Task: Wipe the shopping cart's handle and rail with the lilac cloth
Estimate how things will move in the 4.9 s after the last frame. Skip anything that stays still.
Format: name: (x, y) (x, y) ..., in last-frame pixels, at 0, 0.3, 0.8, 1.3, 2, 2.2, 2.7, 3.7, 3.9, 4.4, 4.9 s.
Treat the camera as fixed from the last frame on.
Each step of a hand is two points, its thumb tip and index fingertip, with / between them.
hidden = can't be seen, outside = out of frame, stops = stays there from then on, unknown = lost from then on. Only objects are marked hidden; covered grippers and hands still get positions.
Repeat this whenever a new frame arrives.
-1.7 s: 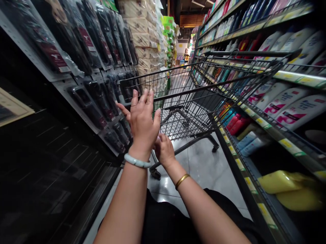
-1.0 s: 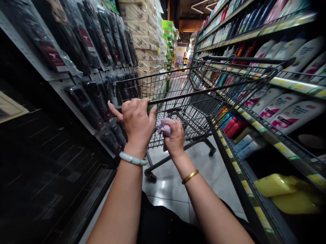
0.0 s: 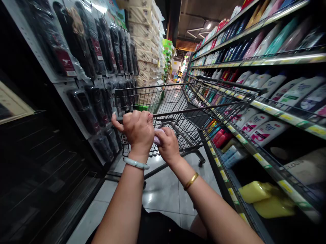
black wire shopping cart: (176, 121) (170, 122) (172, 123) (179, 125) (190, 128) (193, 126) (198, 125) (198, 124) (196, 124) (192, 124) (188, 123)
lilac cloth: (158, 136) (164, 121) (157, 125) (157, 137) (175, 131) (169, 135) (175, 136) (171, 142) (179, 137) (172, 133) (152, 145)
left hand: (151, 115)/(150, 120) (147, 115)/(147, 120) (144, 116)/(140, 120) (138, 114)/(138, 124) (160, 117)/(158, 121) (161, 118)/(156, 121) (170, 121)/(171, 116) (170, 123)/(169, 115) (160, 123)/(158, 114) (155, 119)/(148, 115) (155, 117)/(148, 116)
right hand: (161, 137)/(154, 131) (163, 123)/(163, 116) (158, 126)/(155, 122) (156, 140)/(153, 136) (175, 134)/(174, 125) (170, 140)/(168, 130) (176, 137)/(177, 129) (172, 142)/(170, 138) (176, 139)/(176, 133) (169, 136)/(167, 130) (151, 148)/(148, 143)

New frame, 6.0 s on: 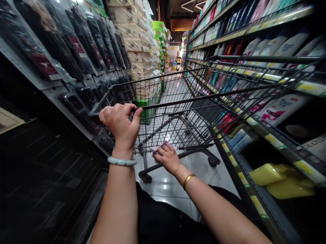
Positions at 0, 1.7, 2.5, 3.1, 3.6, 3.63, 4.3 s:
black wire shopping cart: (182, 110) (196, 105) (202, 108) (196, 114) (194, 115) (194, 115) (191, 121)
lilac cloth: (163, 148) (177, 122) (182, 122) (215, 112) (205, 105) (202, 104) (209, 73)
left hand: (143, 109)/(136, 110) (174, 106)/(170, 92) (183, 101)/(177, 105) (182, 106)/(177, 108) (179, 108)/(178, 108) (179, 108)/(178, 109) (175, 113)/(179, 109)
right hand: (154, 157)/(153, 155) (175, 125)/(173, 121) (181, 126)/(176, 123) (217, 107)/(212, 101) (205, 94)/(208, 88) (201, 93)/(204, 86) (214, 66)/(219, 53)

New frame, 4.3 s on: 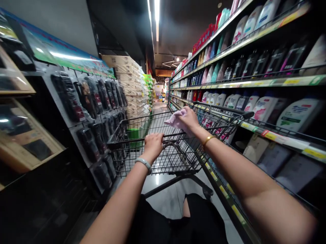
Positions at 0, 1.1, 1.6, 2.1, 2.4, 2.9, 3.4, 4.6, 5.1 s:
lilac cloth: (176, 119) (168, 136) (168, 136) (167, 135) (183, 129) (176, 141) (172, 145) (171, 145) (171, 151)
left hand: (162, 139)/(164, 137) (161, 142)/(162, 138) (166, 143)/(162, 136) (165, 143)/(162, 136) (164, 143)/(162, 136) (164, 138)/(161, 136) (163, 135)/(161, 138) (162, 132)/(160, 134) (162, 131)/(160, 133)
right hand: (177, 117)/(178, 112) (163, 142)/(160, 131) (165, 136)/(164, 132) (165, 136)/(163, 133) (182, 130)/(181, 128) (168, 145)/(165, 144) (165, 148)/(162, 148) (163, 146)/(161, 145) (160, 153)/(158, 153)

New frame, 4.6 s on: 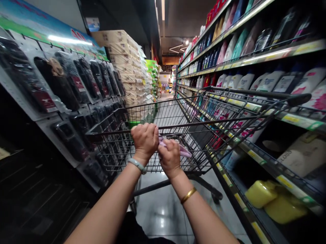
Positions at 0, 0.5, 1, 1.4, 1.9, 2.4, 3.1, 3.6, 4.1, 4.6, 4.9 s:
black wire shopping cart: (171, 137) (174, 136) (174, 135) (174, 135) (174, 135) (173, 134) (174, 136) (178, 135) (184, 137) (178, 137) (174, 139)
lilac cloth: (171, 146) (172, 154) (170, 157) (171, 156) (166, 162) (166, 161) (170, 163) (169, 157) (172, 158) (173, 162) (177, 157)
left hand: (157, 127)/(155, 131) (157, 127)/(155, 129) (157, 126)/(155, 128) (156, 126)/(155, 128) (155, 125)/(154, 128) (154, 124)/(153, 126) (151, 124)/(149, 128) (147, 124)/(145, 131) (158, 122)/(158, 122) (169, 124)/(163, 130) (168, 125)/(162, 130)
right hand: (160, 148)/(156, 146) (155, 156)/(153, 156) (158, 158)/(156, 159) (161, 159)/(157, 158) (151, 169)/(150, 167) (153, 165)/(152, 164) (154, 166)/(155, 166) (155, 162)/(154, 161) (155, 163)/(153, 162) (157, 167)/(155, 165) (162, 162)/(160, 160)

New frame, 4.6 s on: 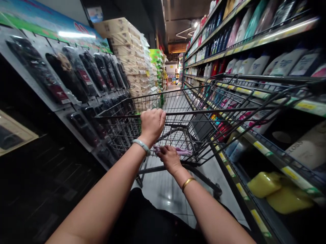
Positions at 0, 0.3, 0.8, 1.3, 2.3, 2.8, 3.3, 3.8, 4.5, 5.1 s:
black wire shopping cart: (176, 125) (172, 127) (175, 128) (177, 130) (173, 129) (170, 129) (169, 129) stops
lilac cloth: (173, 150) (176, 145) (174, 146) (178, 140) (187, 117) (164, 114) (164, 116) (177, 117) (193, 115) (201, 116)
left hand: (166, 113)/(162, 118) (165, 113)/(161, 119) (162, 113)/(158, 121) (159, 114)/(156, 121) (162, 114)/(160, 121) (159, 114)/(159, 120) (160, 114)/(159, 120) (168, 112)/(169, 114) (174, 116)/(173, 118) (175, 118)/(171, 120)
right hand: (158, 153)/(156, 152) (162, 149)/(160, 148) (158, 149)/(157, 148) (163, 142)/(160, 141) (177, 120)/(175, 113) (162, 113)/(163, 113) (163, 117)/(164, 114) (176, 117)/(176, 113) (195, 118)/(194, 114) (203, 118)/(201, 114)

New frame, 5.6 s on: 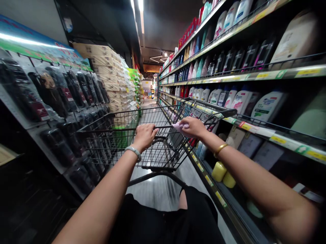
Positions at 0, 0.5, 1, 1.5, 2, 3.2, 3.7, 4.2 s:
black wire shopping cart: (154, 138) (157, 136) (156, 137) (156, 136) (155, 136) (151, 138) (157, 136) (161, 136)
lilac cloth: (180, 126) (190, 124) (184, 133) (168, 139) (166, 149) (165, 139) (164, 147) (164, 153)
right hand: (182, 128)/(180, 125) (190, 129)/(190, 126) (182, 137)/(180, 135) (163, 142)/(161, 142) (152, 150)/(152, 152) (157, 142)/(155, 142) (150, 151)/(150, 151) (147, 157)/(145, 156)

